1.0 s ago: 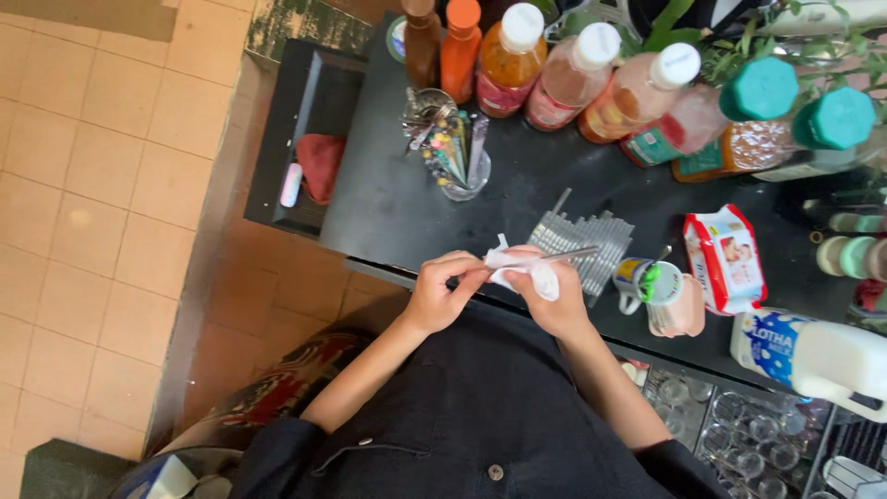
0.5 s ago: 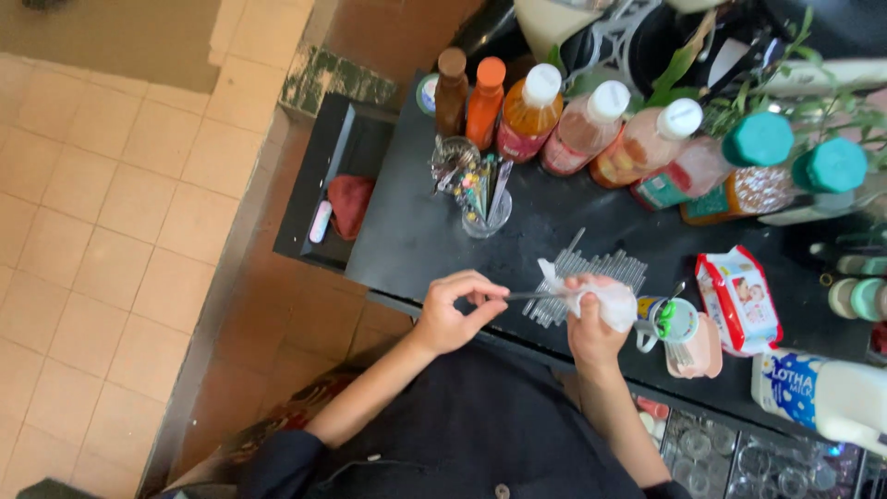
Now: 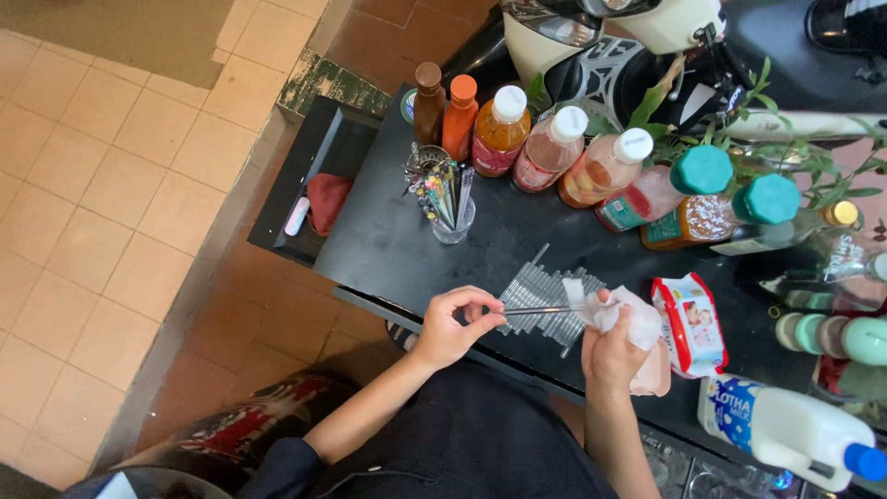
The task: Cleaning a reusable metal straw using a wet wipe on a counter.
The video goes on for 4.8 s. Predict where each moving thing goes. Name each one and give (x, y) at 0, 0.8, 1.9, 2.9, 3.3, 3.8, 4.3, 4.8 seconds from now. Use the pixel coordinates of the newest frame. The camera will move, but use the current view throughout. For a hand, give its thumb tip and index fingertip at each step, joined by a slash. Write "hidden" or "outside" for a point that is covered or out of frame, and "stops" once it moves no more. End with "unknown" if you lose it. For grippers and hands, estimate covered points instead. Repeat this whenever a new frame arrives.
metal straw: (543, 309) (597, 336) (519, 325) (582, 360) (557, 333) (500, 302) (520, 274) (534, 297)
white wet wipe: (624, 315) (675, 333) (507, 328) (621, 352) (565, 339) (561, 293) (556, 286) (587, 302)
left hand: (501, 320)/(498, 311) (558, 352)/(560, 340) (476, 334)/(479, 335) (554, 368)/(556, 363) (512, 345)/(521, 342) (464, 325)/(466, 314) (394, 286)/(375, 225) (483, 312)/(496, 292)
right hand: (628, 306)/(626, 291) (675, 325)/(681, 312) (498, 331)/(497, 313) (618, 351)/(612, 333) (558, 334)/(556, 321) (551, 286)/(553, 274) (545, 283)/(553, 264) (565, 298)/(573, 282)

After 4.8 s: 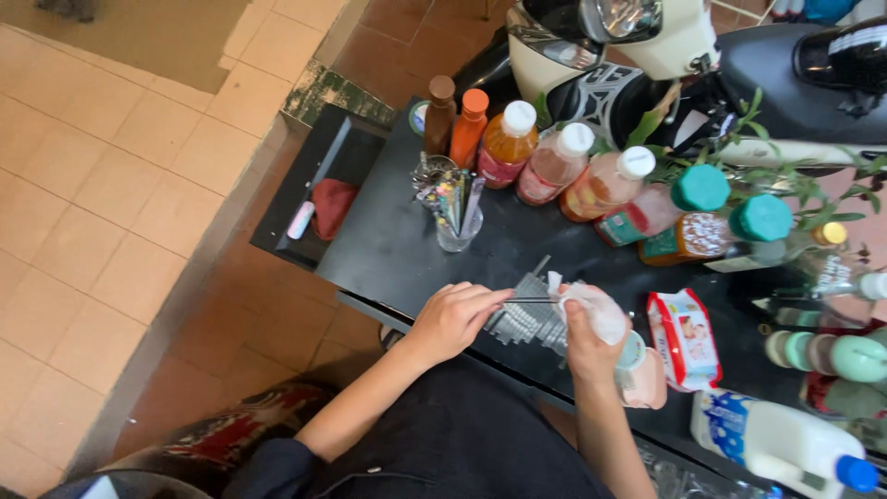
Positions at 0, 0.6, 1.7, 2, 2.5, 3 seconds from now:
metal straw: (543, 299) (571, 324) (485, 280) (509, 294) (562, 327) (547, 330)
white wet wipe: (593, 308) (581, 331) (551, 277) (522, 297) (614, 315) (549, 326)
left hand: (496, 311)/(509, 292) (558, 343)/(556, 333) (450, 296)/(449, 284) (465, 298)/(473, 290) (540, 345)/(540, 331) (529, 343)/(533, 340)
right hand: (572, 302)/(580, 288) (567, 330)/(562, 320) (538, 270)/(541, 256) (501, 297)/(504, 284) (615, 306)/(606, 294) (539, 328)/(535, 314)

